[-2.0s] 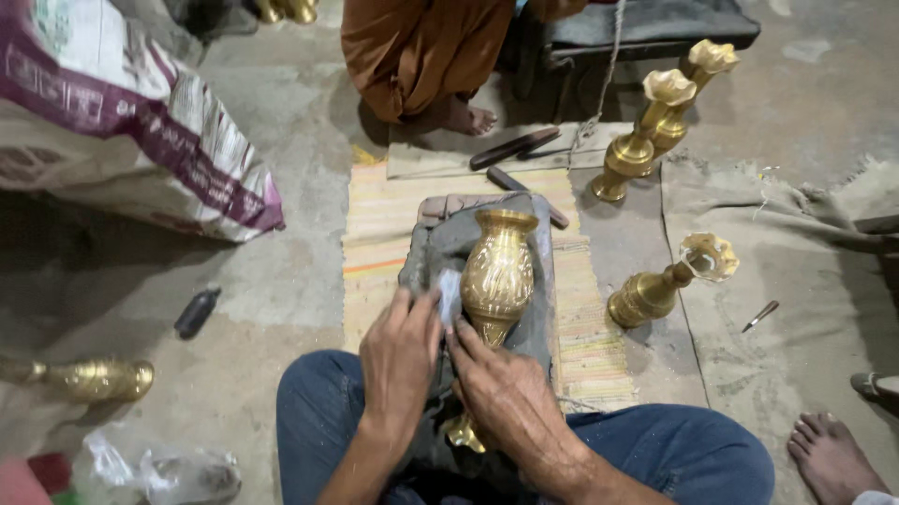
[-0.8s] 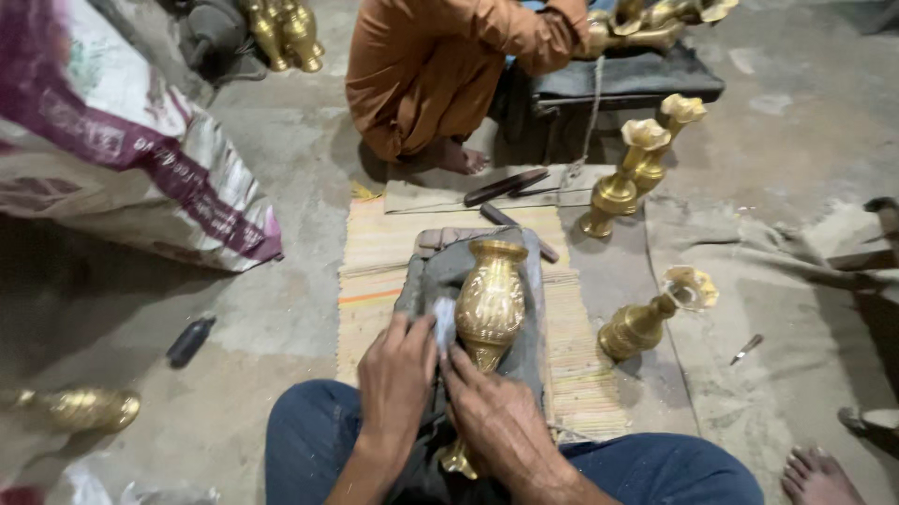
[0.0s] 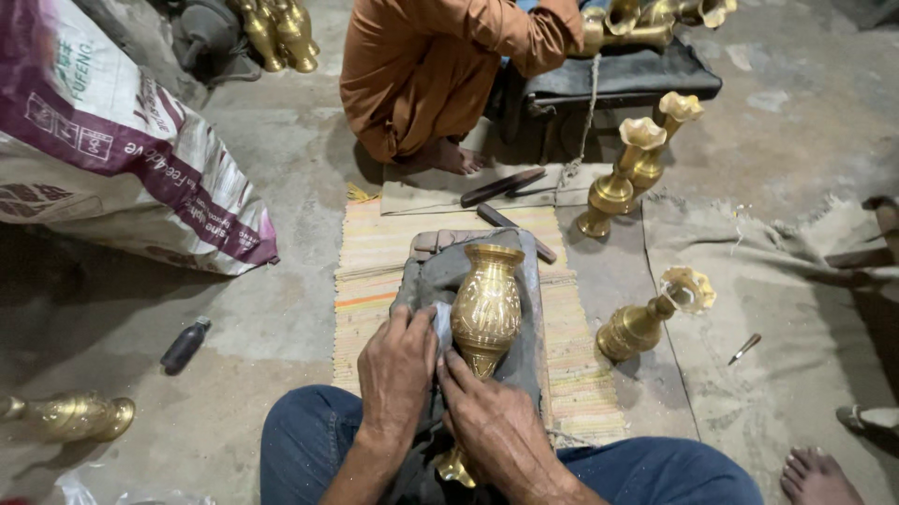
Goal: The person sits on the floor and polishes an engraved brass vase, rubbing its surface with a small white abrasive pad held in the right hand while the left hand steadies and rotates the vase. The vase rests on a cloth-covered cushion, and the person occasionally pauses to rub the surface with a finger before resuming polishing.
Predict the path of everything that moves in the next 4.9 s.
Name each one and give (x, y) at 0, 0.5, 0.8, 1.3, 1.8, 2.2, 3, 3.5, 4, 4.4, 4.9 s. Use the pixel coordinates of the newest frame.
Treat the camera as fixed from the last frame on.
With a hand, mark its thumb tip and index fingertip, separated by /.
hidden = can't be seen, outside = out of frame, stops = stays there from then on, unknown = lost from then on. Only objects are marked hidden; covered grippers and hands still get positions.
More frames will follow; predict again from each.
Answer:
left hand: (431, 340)/(426, 319) (430, 343)/(426, 320) (431, 337)/(426, 316) (429, 340)/(424, 317) (429, 349)/(424, 324) (427, 344)/(422, 323) (429, 339)/(425, 318) (430, 340)/(424, 319) (438, 329)/(435, 301) (451, 369)/(452, 347) (446, 368)/(452, 351)
right hand: (452, 420)/(446, 367) (452, 417)/(447, 365) (451, 417)/(444, 363) (450, 417)/(444, 362) (450, 416)/(444, 366) (450, 416)/(440, 363) (451, 414)/(445, 368) (449, 412)/(442, 365) (446, 411)/(435, 366) (479, 360)/(468, 341) (474, 359)/(467, 346)

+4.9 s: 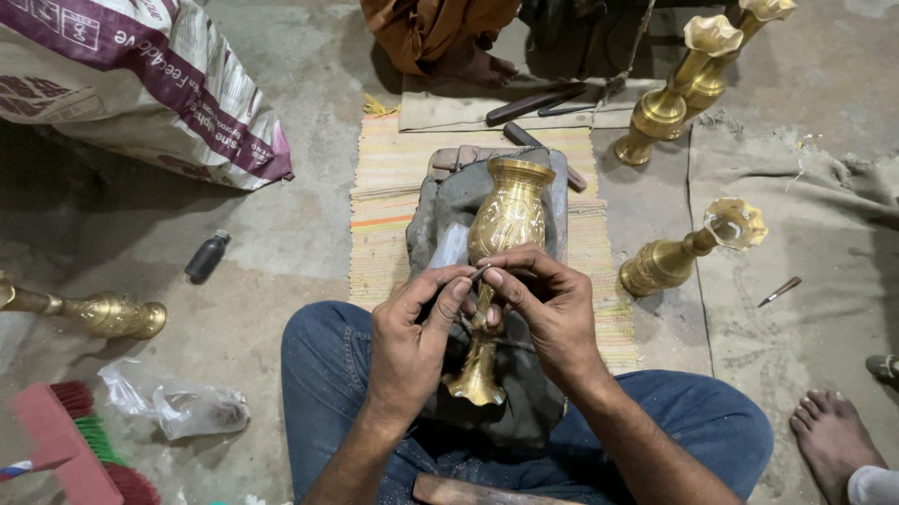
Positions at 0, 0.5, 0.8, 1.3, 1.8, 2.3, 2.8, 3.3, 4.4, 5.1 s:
small thin metal chisel: (478, 272) (478, 273) (444, 254) hidden hidden hidden hidden hidden hidden hidden
left hand: (464, 287)/(471, 270) (466, 295)/(468, 274) (437, 265)/(437, 245) (443, 277)/(443, 250) (449, 284)/(449, 254) (451, 284)/(452, 252) (445, 293)/(444, 268) (437, 301)/(441, 272) (444, 264)/(444, 237) (446, 282)/(444, 256)
right hand: (494, 279)/(487, 266) (495, 276)/(487, 264) (470, 319)/(468, 286) (464, 338)/(458, 294) (465, 346)/(459, 293) (465, 340)/(463, 290) (800, 201)/(729, 138) (451, 344)/(447, 304) (466, 342)/(449, 283) (463, 346)/(457, 289)

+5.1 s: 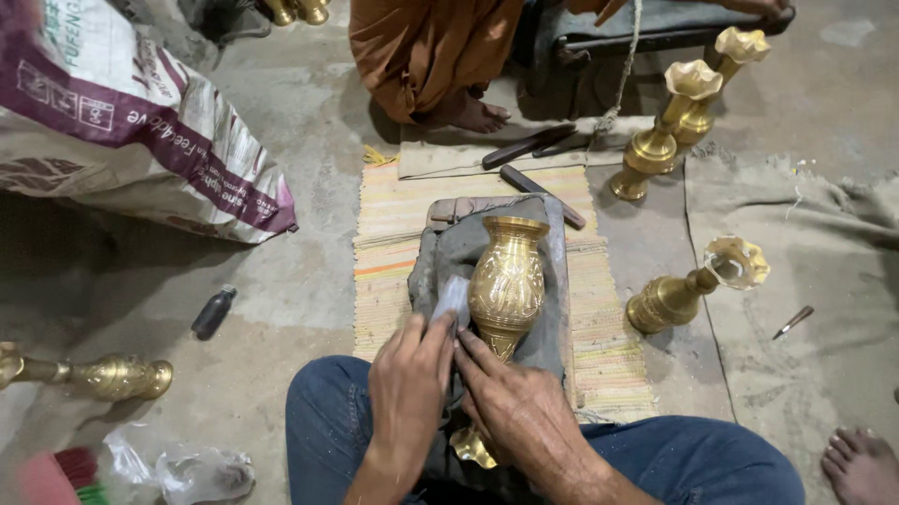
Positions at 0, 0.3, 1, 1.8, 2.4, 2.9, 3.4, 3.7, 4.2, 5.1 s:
left hand: (449, 339)/(446, 312) (447, 345)/(444, 318) (451, 313)/(448, 288) (448, 315)/(446, 291) (449, 324)/(446, 298) (447, 340)/(443, 314) (445, 348)/(440, 319) (449, 312)/(446, 289) stops

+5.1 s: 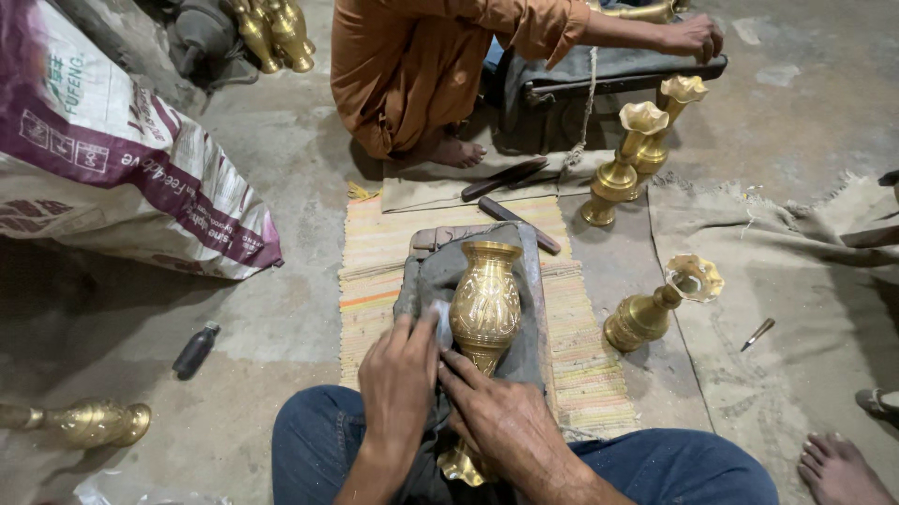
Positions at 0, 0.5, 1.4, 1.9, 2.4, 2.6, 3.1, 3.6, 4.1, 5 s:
right hand: (457, 422)/(445, 369) (456, 422)/(444, 366) (455, 422)/(442, 366) (454, 405)/(440, 369) outside (597, 365)/(594, 294) (455, 406)/(447, 357) (563, 331)/(561, 254) (714, 247)/(637, 227) (714, 245)/(636, 219)

